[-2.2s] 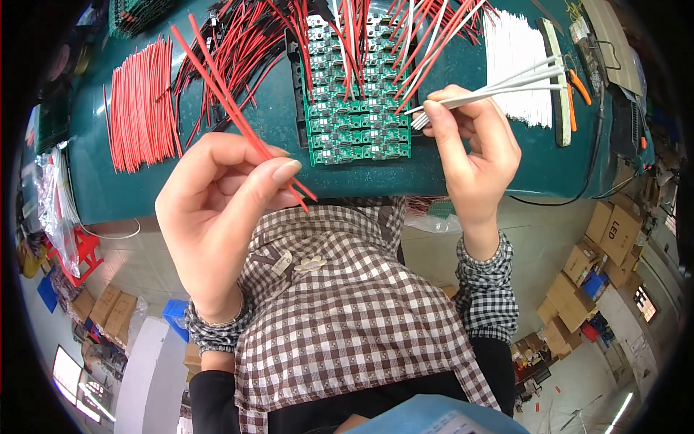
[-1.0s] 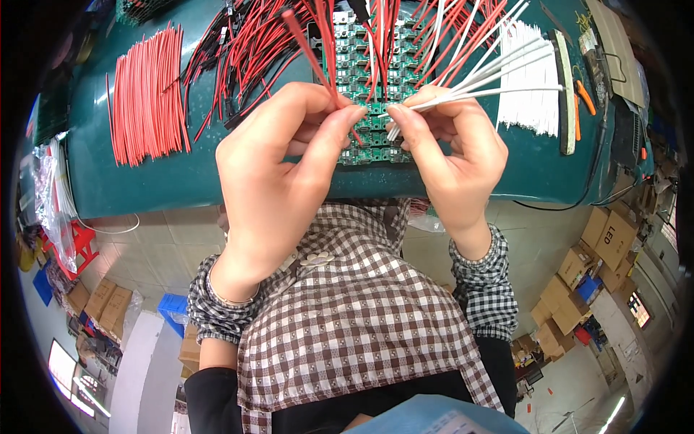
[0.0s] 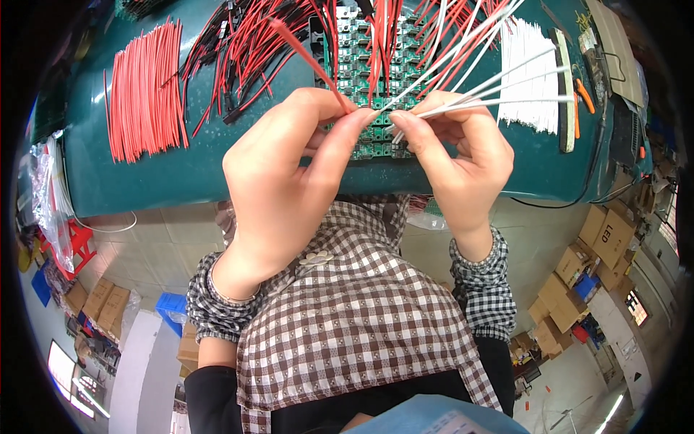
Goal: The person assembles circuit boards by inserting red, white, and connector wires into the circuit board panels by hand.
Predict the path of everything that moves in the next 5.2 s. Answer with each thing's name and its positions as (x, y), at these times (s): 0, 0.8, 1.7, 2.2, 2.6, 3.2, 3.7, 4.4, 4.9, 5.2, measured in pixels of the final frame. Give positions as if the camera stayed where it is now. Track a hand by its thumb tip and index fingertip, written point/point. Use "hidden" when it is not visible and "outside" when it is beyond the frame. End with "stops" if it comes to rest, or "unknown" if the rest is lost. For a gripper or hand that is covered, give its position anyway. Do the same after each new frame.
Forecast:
bunch of red wires: (324, 78) (352, 83) (348, 70) (394, 83) (394, 83) (394, 83) hidden hidden hidden hidden
bunch of white wires: (473, 98) (465, 98) (415, 69) (479, 126) (473, 117) (443, 106) (409, 83) (500, 101) stops
bunch of red wires: hidden hidden hidden hidden hidden (117, 99) (101, 125) (285, 101) (297, 94) (313, 88)
left hand: (363, 120)/(344, 114) (355, 121)/(351, 117) (368, 115)/(356, 112) (150, 109)/(132, 107) (134, 119)/(130, 123) (121, 122)/(121, 127) (122, 145)/(123, 134) (335, 155)/(322, 152) (336, 147)/(326, 140) (338, 142)/(327, 131)
right hand: (398, 120)/(418, 113) (395, 121)/(413, 114) (391, 121)/(406, 98) (403, 135)/(421, 131) (392, 134)/(410, 126) (385, 134)/(407, 124) (377, 140)/(395, 121) (465, 115)/(476, 100) (466, 118)/(477, 103) (462, 119)/(473, 106)

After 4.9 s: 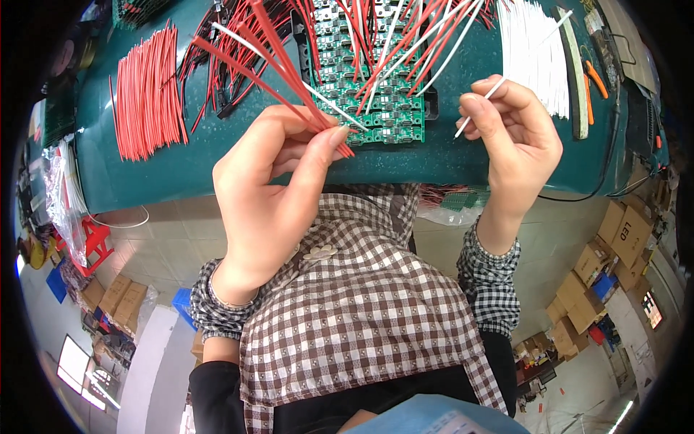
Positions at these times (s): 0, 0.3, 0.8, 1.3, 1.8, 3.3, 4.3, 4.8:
bunch of white wires: (501, 81) (501, 83) (504, 97) (493, 87) (427, 56) (427, 56) hidden hidden
bunch of red wires: (291, 85) (307, 78) (312, 70) (268, 85) (351, 62) (358, 66) (411, 54) (461, 65)
left hand: (333, 135)/(322, 129) (335, 130)/(322, 119) (329, 134)/(321, 116) (319, 148)/(302, 151) (383, 122)/(366, 114) (377, 133)/(367, 129) (375, 122)/(371, 101) (144, 140)/(139, 140)
right hand: (466, 101)/(477, 85) (462, 102)/(473, 89) (439, 99)/(456, 98) (419, 93)/(440, 96) (475, 64)/(472, 59) (433, 115)/(435, 107) (444, 104)/(443, 91) (522, 23)/(516, 17)

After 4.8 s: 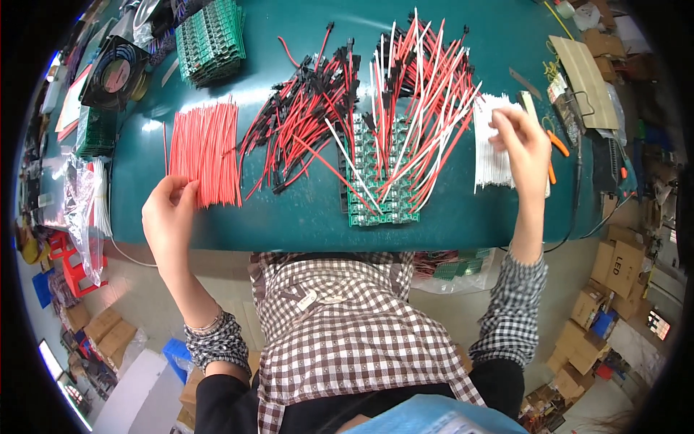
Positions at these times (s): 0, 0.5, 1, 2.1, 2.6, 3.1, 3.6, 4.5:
red-black wire with connector: (288, 52) (288, 52) (300, 47) hidden (325, 196) (352, 221) (329, 176) (331, 176)
red-black wire with connector: hidden hidden hidden hidden hidden (421, 246) (433, 237) (429, 237)
left hand: (189, 185)/(183, 183) (293, 93)/(283, 94) (312, 66)/(303, 67) (387, 240)/(384, 235) (312, 195)/(313, 179) (364, 233)/(363, 220) (340, 190)/(343, 183) (342, 190)/(341, 184)
right hand: (498, 116)/(494, 111) (456, 35)/(460, 42) (449, 39)/(452, 46) (457, 9)/(458, 7) (562, 20)/(546, 20) (385, 249)/(393, 240) (388, 244)/(401, 230) (388, 242)/(404, 237)

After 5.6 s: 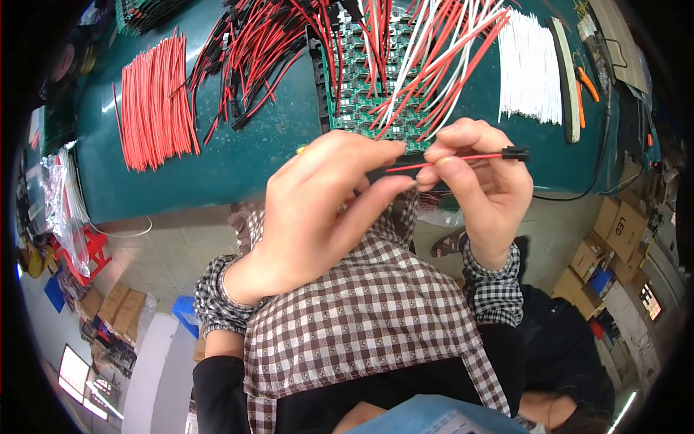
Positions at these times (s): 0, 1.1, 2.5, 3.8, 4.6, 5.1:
red-black wire with connector: (455, 159) (442, 131) (441, 111) (436, 98) (424, 70) (407, 67)
left hand: (389, 183)/(395, 154) (375, 162)/(382, 135) (377, 164)/(381, 138) (377, 164)/(381, 140) (384, 170)/(386, 146) (309, 137)/(301, 115)
right hand: (447, 161)/(439, 132) (424, 130)/(414, 121) (421, 110)/(417, 100) (409, 100)/(418, 105) (403, 97)/(426, 90) outside

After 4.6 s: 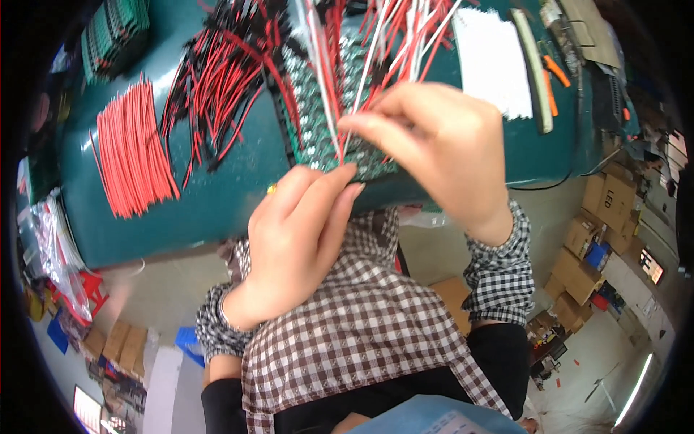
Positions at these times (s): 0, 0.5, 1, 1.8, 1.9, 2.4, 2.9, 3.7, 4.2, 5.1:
red-black wire with connector: (380, 89) (362, 89) (362, 89) (362, 89) (362, 89) (362, 89) (362, 89) (362, 89) hidden hidden
red-black wire with connector: hidden outside (504, 5) (478, 110) (486, 139) (413, 133) (405, 131) (401, 122) (367, 97) (371, 88)
red-black wire with connector: hidden hidden (189, 109) (214, 137) (206, 144) (232, 171) (233, 171) (240, 174) (245, 176) (254, 207)
left hand: (351, 194)/(349, 172) (274, 175)/(264, 155) (178, 93)/(169, 99) (202, 134)/(188, 111) (191, 141)/(179, 112) (238, 158)/(238, 145) (249, 159)/(242, 146) (257, 162)/(252, 148) (261, 174)/(255, 154) (280, 212)/(284, 216)
right hand: (358, 123)/(380, 112) outside outside (465, 112)/(462, 104) (465, 137)/(464, 130) (393, 136)/(394, 131) (382, 134)/(385, 128) (369, 128)/(386, 133) (351, 129)/(377, 131) (317, 249)/(319, 236)

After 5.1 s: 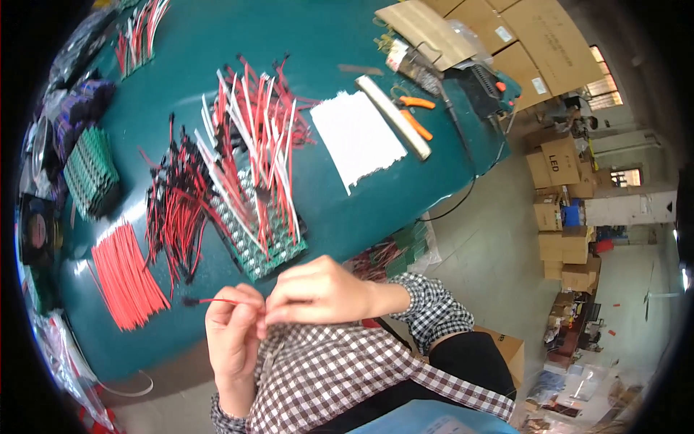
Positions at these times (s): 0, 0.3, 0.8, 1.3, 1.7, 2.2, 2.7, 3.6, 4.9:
red-black wire with connector: (226, 301) (210, 280) (214, 258) (214, 261) (216, 263) (216, 266) (214, 260) (231, 240) (239, 224)
left hand: (244, 301)/(248, 303) (235, 279)/(232, 276) (240, 261)/(238, 260) (241, 261)/(238, 260) (242, 264)/(239, 258) (242, 267)/(239, 260) (241, 266)/(240, 260) (251, 252)/(243, 251) (251, 257)/(245, 257)
right hand: (276, 320)/(275, 311) (297, 277)/(291, 268) (295, 273)/(293, 265) (296, 273)/(294, 265) (296, 270)/(294, 263) (296, 270)/(294, 262) (294, 271)/(293, 262) (297, 262)/(291, 259) (349, 30)/(336, 30)

